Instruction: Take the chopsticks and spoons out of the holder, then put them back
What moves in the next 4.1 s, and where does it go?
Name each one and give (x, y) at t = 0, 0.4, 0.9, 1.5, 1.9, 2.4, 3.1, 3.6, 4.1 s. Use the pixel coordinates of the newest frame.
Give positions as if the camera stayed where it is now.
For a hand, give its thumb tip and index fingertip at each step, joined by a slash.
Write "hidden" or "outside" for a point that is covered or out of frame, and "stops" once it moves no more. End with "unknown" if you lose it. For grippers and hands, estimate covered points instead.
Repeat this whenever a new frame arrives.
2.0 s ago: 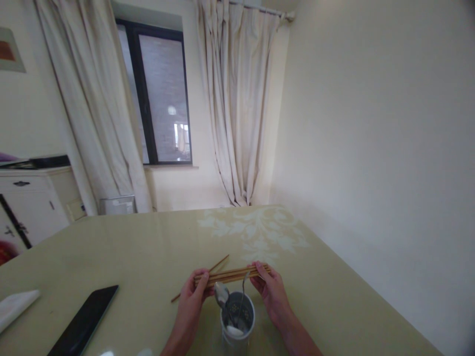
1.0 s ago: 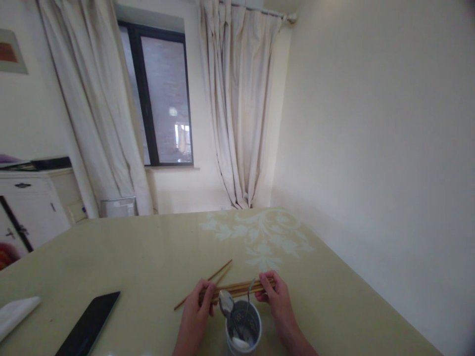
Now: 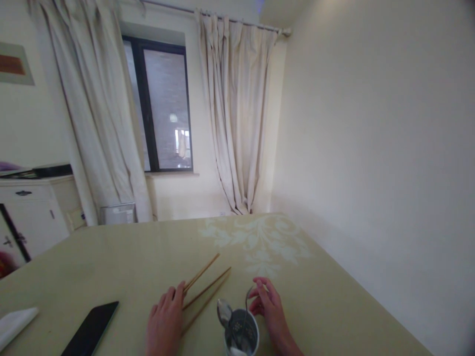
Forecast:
slim long metal spoon: (246, 311) (246, 311) (246, 311) (246, 311) (246, 311) (246, 311) (247, 311) (245, 321) (259, 302)
left hand: (173, 302)/(185, 285) (179, 299)/(184, 288) (185, 300)/(190, 289) (200, 308)/(202, 287) (199, 306)/(196, 287) (196, 300)/(203, 288) (204, 306)/(199, 284) (203, 305)/(199, 283) (198, 306)/(198, 285)
right hand: (258, 281)/(254, 282) (256, 282)/(251, 284) (255, 284)/(249, 289) (241, 265)/(235, 265) (224, 257)/(225, 253) (244, 258)/(235, 255) (248, 294)/(242, 295) (243, 299)/(240, 303) (274, 276)/(273, 273)

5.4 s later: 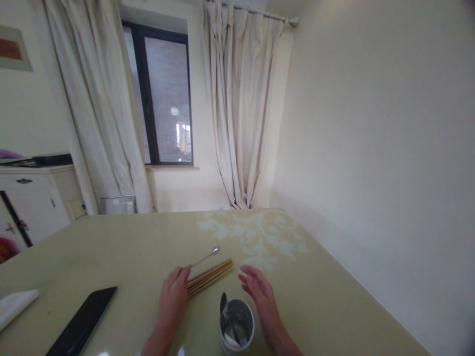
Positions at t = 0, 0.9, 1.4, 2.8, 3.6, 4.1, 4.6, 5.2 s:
slim long metal spoon: (199, 261) (194, 273) (198, 276) stops
larger metal spoon: (230, 320) (235, 313) (235, 266) (195, 265) (197, 273) stops
white ceramic spoon: (232, 341) (232, 341) (232, 341) (232, 341) (232, 341) (234, 337) (246, 285) (180, 259)
cylindrical metal utensil holder: (237, 327) (237, 327) (237, 327) (237, 327) (237, 327) (238, 337) stops
left hand: (181, 279)/(192, 269) (172, 287)/(188, 275) (192, 288)/(197, 278) (185, 275)/(188, 274) (193, 280)/(198, 277) (219, 298)/(242, 310) unknown
right hand: (249, 276)/(243, 269) (260, 285)/(238, 290) (269, 268)/(256, 260) (255, 282)/(232, 288) (247, 328)/(223, 331) (230, 331)/(228, 298) (259, 270)/(259, 269) (255, 283)/(238, 282)

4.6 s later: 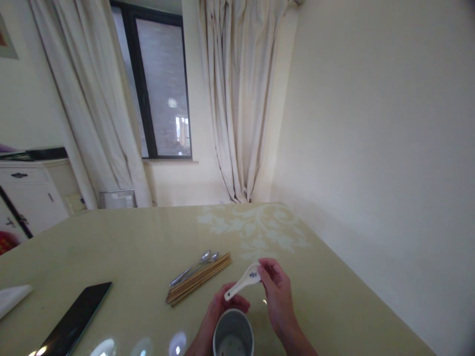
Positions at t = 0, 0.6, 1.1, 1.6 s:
white ceramic spoon: (244, 281) (178, 254) (182, 262) (188, 262)
cylindrical metal utensil holder: (234, 336) (234, 334) (236, 330) (217, 271)
right hand: (258, 266)/(258, 265) (253, 279)/(235, 277) outside/(238, 293) (211, 286)/(223, 252)

